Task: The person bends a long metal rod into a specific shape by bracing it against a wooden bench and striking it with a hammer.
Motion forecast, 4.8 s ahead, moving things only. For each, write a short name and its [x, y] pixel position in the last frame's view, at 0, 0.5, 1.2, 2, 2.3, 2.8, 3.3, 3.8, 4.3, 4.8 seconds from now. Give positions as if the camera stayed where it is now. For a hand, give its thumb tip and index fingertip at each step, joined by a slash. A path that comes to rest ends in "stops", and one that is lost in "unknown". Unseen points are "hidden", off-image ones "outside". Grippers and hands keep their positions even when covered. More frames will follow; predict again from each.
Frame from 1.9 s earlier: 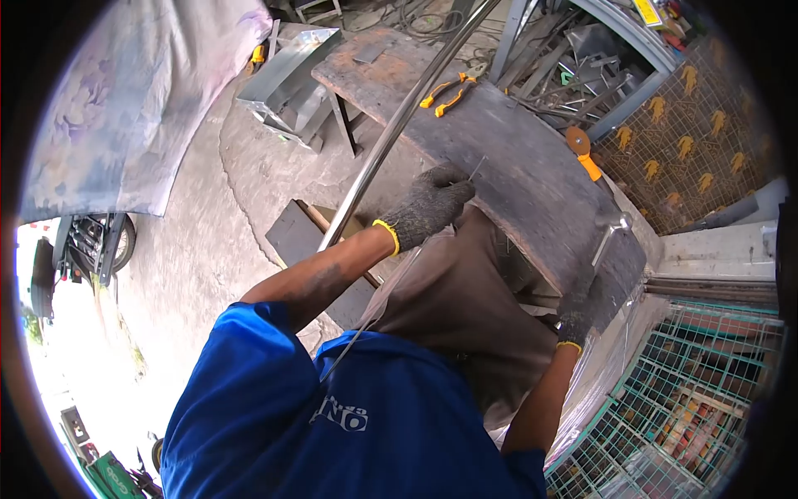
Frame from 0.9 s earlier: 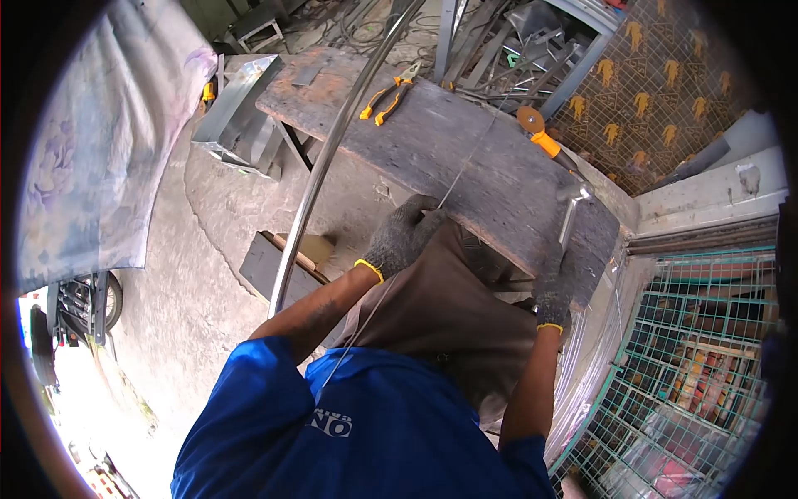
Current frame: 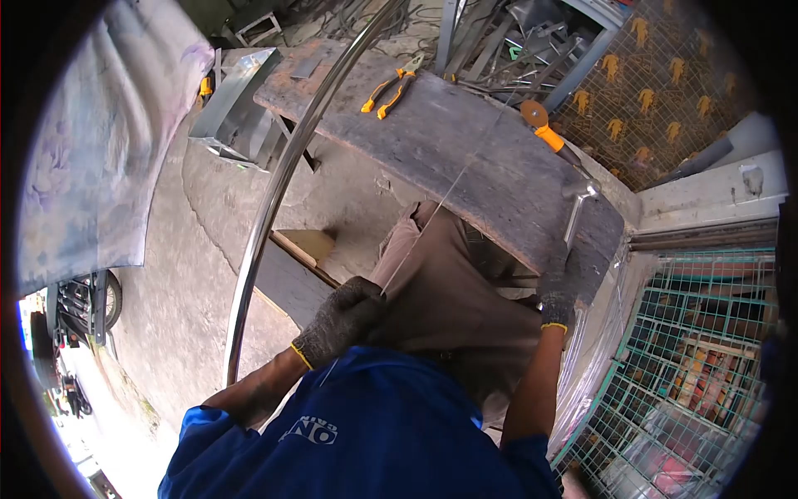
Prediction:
long thin metal rod: [434, 215] [425, 210] [423, 227] [425, 235] [424, 230] [419, 228] [418, 229] [421, 227] [428, 204] [477, 213]
steel hammer: [575, 217] [573, 215] [564, 207] [508, 172] [510, 165] [504, 169] [495, 163] [491, 163] [528, 195] [524, 193]
left hand: [380, 301]/[384, 301] [355, 304]/[356, 302] [330, 345]/[330, 345] [326, 365]/[325, 366] [328, 373]/[328, 371] [323, 374]/[319, 376] [321, 380]/[319, 377] [314, 376]/[317, 377] [359, 314]/[362, 312] [468, 212]/[485, 211]
right hand: [551, 256]/[562, 248] [558, 255]/[561, 250] [552, 246]/[548, 249] [511, 211]/[520, 213] [515, 206]/[521, 207] [511, 208]/[520, 204] [505, 207]/[514, 199] [503, 207]/[510, 199] [525, 236]/[532, 233] [524, 236]/[534, 228]

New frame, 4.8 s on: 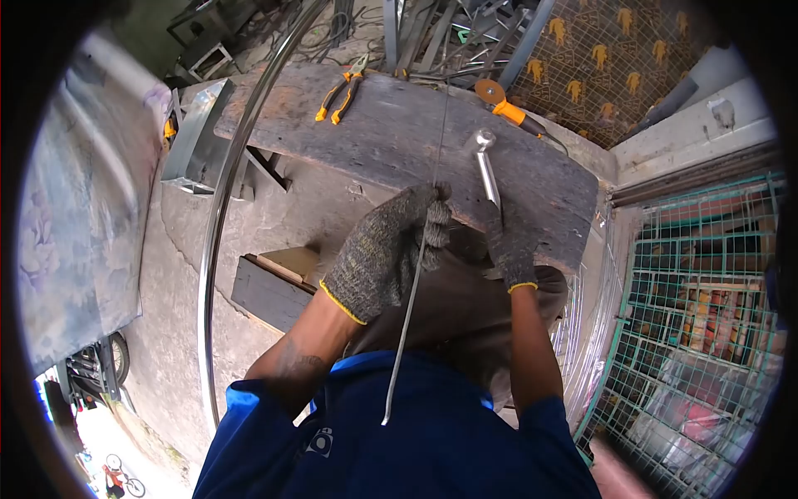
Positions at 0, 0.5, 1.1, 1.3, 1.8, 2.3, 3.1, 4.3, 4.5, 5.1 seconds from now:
long thin metal rod: [431, 200] [423, 188] [382, 205] [380, 208] [386, 217] [392, 228] [391, 236] [385, 220] [386, 220] [390, 216]
steel hammer: [486, 171] [484, 171] [484, 171] [484, 172] [485, 175] [472, 116] [453, 153] [501, 169] [497, 171] [463, 132]
left hand: [421, 200]/[440, 196] [420, 160]/[447, 155] [358, 245]/[371, 244] [340, 292]/[350, 293] [321, 381]/[323, 375] [314, 405]/[320, 396] [306, 404]/[314, 396] [319, 352]/[327, 349] [327, 364]/[331, 354] [323, 386]/[327, 379]
right hand: [494, 213]/[503, 203] [494, 216]/[502, 203] [492, 213]/[501, 206] [493, 213]/[501, 206] [484, 218]/[482, 229] [479, 159]/[477, 170] [459, 206]/[466, 194] [503, 224]/[509, 199] [500, 221]/[509, 208] [470, 170]/[478, 176]

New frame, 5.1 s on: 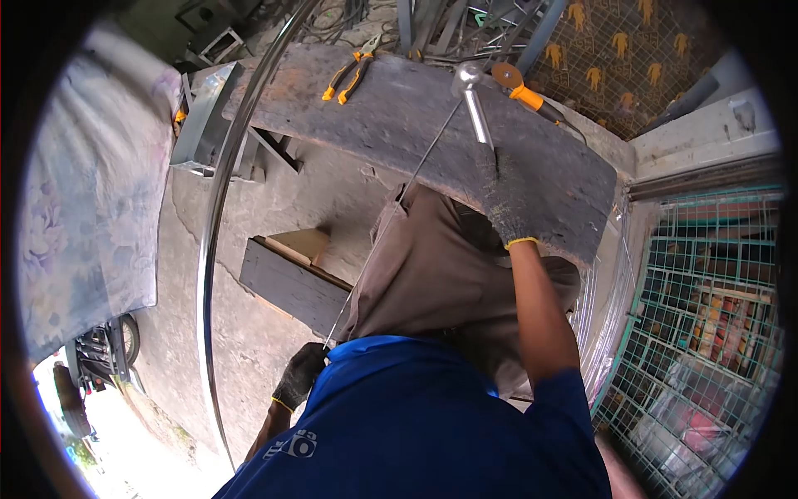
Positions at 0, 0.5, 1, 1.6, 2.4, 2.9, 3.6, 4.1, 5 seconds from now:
steel hammer: [476, 115] [473, 116] [489, 131] [470, 136] [498, 157] [491, 157] [497, 168] [492, 161] [460, 138]
yellow-handled pliers: [353, 70] [353, 70] [353, 70] [353, 70] [353, 70] [353, 70] [344, 84] [346, 103] [346, 103]
left hand: [326, 371]/[331, 364] [320, 366]/[325, 363] [326, 362]/[331, 358] [328, 357]/[327, 349] [324, 345]/[324, 342] [322, 328]/[324, 327] [326, 325]/[331, 323] [329, 327]/[333, 327] [332, 337]/[333, 341]
right hand: [483, 154]/[492, 161] [483, 149]/[494, 154] [499, 170]/[507, 176] [488, 166]/[499, 166] [510, 205]/[523, 190] [477, 148]/[488, 132] [335, 110]/[344, 108] [501, 157]/[517, 148] [470, 162]/[488, 168]

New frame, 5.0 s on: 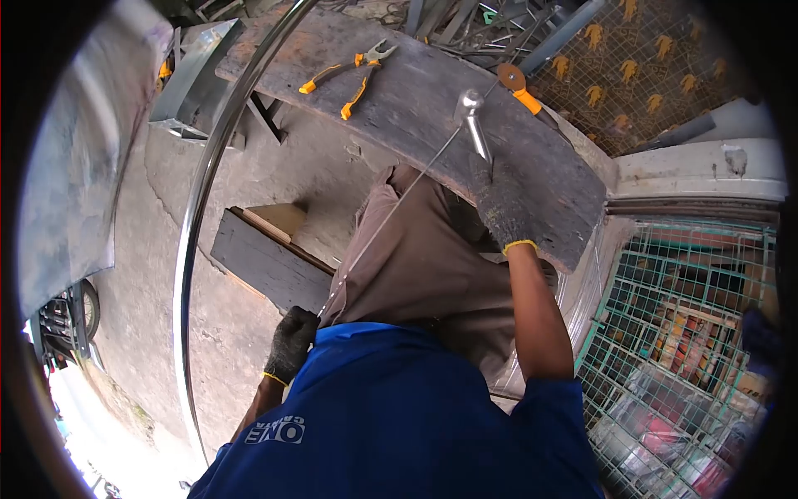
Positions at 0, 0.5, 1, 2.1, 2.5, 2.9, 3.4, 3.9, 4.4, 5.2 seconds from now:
long thin metal rod: [400, 200] [398, 183] [462, 168] [541, 165] [537, 183] [529, 184] [439, 183] [391, 173] [384, 193] [391, 191]
steel hammer: [478, 133] [508, 155] [506, 156] [509, 176] [508, 149] [507, 147] [509, 158] [507, 158] [505, 160] [479, 110]
left hand: [314, 323]/[314, 328] [329, 302]/[333, 300] [469, 145]/[483, 146] [536, 137]/[549, 144] [537, 168]/[542, 174] [531, 166]/[539, 172] [423, 205]/[431, 208] [329, 265]/[333, 272] [306, 331]/[312, 333] [304, 345]/[308, 342]
right hand: [484, 159]/[496, 168] [509, 184]/[516, 185] [504, 182]/[505, 185] [507, 189]/[510, 187] [503, 190]/[507, 184] [505, 188]/[509, 183] [506, 188]/[509, 186] [504, 190]/[509, 194] [500, 189]/[505, 191] [485, 139]/[498, 146]

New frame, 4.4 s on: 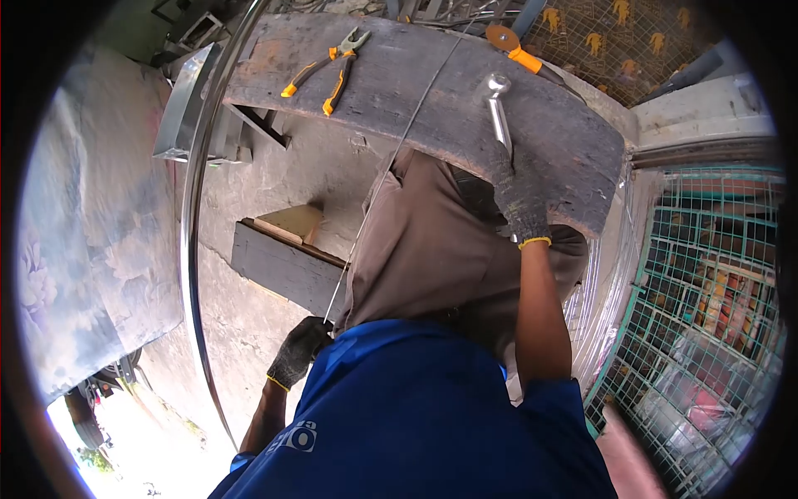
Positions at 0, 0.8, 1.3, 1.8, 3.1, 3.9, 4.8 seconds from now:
long thin metal rod: [383, 178] [390, 175] [387, 178] [388, 177] [458, 147] [400, 141] [393, 158]
steel hammer: [500, 121] [458, 73] [478, 69] [481, 81] [501, 95] stops
left hand: [322, 329]/[330, 330] [322, 343]/[327, 340] [319, 340]/[325, 337] [318, 340]/[326, 339] [453, 167]/[466, 164] [330, 282]/[339, 282] [333, 302]/[335, 303]
right hand: [501, 153]/[509, 155] [469, 101]/[489, 107] [481, 101]/[495, 105] [488, 114]/[505, 111] [508, 127]/[515, 129] stops

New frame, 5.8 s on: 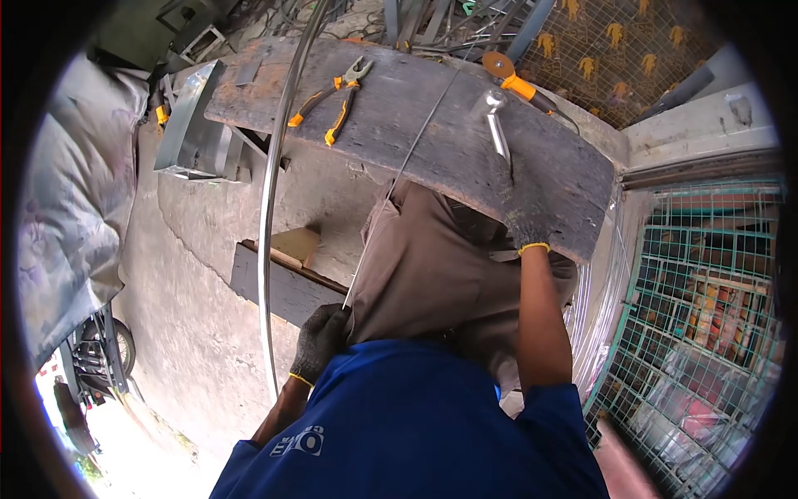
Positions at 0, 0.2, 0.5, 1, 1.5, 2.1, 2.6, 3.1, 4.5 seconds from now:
long thin metal rod: [390, 193] [390, 193] [393, 204] [401, 216] [401, 216] [401, 218] [398, 212] [373, 187] [402, 191]
steel hammer: [497, 132] [497, 131] [498, 131] [498, 132] [479, 137] [479, 142] [498, 132] [514, 139] [510, 139]
left hand: [342, 316]/[348, 315] [338, 321]/[347, 321] [332, 350]/[338, 344] [328, 354]/[336, 353] [332, 346]/[339, 341] [333, 346]/[339, 342] [334, 341]/[338, 339] [369, 197]/[378, 200] [368, 298]/[375, 297]
right hand: [502, 162]/[510, 160] [500, 163]/[510, 160] [501, 162]/[509, 160] [503, 163]/[511, 163] [493, 172]/[505, 157] [486, 179]/[498, 166] [499, 172]/[512, 159] [515, 175]/[526, 166] [508, 173]/[522, 164]

